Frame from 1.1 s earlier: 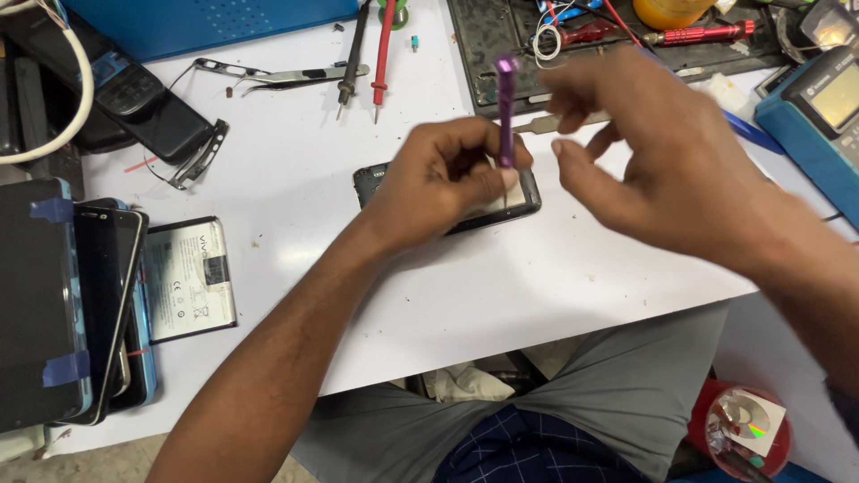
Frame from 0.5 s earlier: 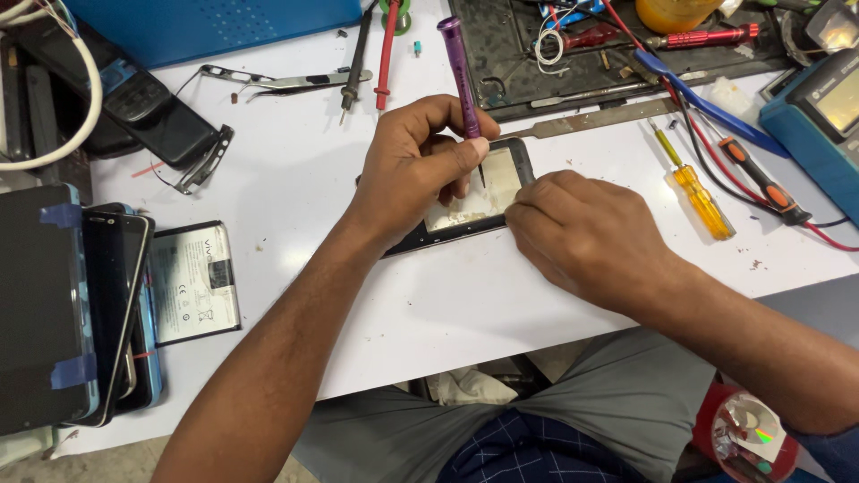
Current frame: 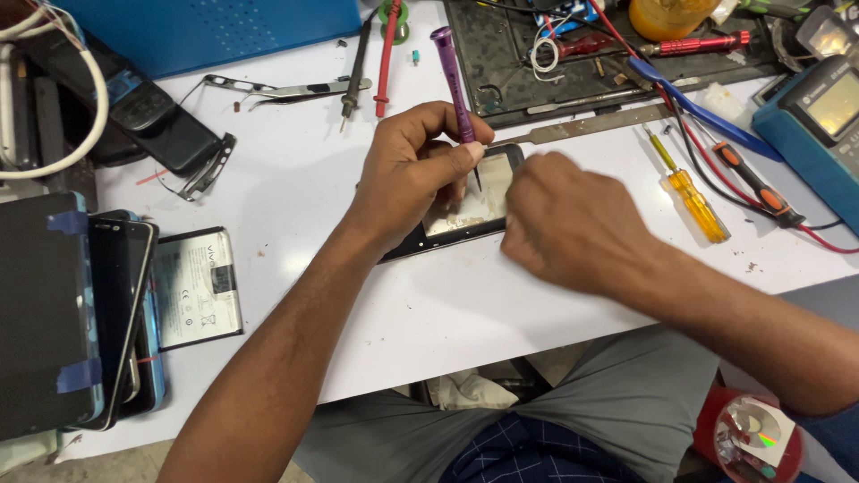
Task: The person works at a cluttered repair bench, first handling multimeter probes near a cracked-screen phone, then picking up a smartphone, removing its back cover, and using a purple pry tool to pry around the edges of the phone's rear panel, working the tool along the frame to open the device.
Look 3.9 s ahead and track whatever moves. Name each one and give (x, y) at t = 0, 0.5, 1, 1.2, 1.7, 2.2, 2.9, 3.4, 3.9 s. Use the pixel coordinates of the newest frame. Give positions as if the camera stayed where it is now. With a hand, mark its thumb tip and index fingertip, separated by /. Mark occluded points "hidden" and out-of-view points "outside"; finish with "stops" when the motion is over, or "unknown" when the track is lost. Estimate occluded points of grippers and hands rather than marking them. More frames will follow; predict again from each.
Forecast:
purple precision screwdriver: (459, 105) (472, 108) (487, 125) (548, 138) (562, 161) (569, 160) (547, 188) (557, 167) (567, 146)
left hand: (475, 150)/(482, 144) (486, 152)/(495, 142) (500, 164)/(509, 156) (534, 179)/(536, 162) (540, 202)/(543, 187) (541, 201)/(546, 191) (548, 208)/(558, 192) (555, 209)/(548, 193) (560, 193)/(539, 189)
right hand: (517, 209)/(526, 198) (510, 30)/(514, 24) (567, 82)/(569, 85) (579, 131)/(567, 99) (543, 170)/(562, 150) (542, 169)/(590, 155) (573, 186)/(584, 156) (556, 186)/(595, 163) (571, 182)/(605, 73)

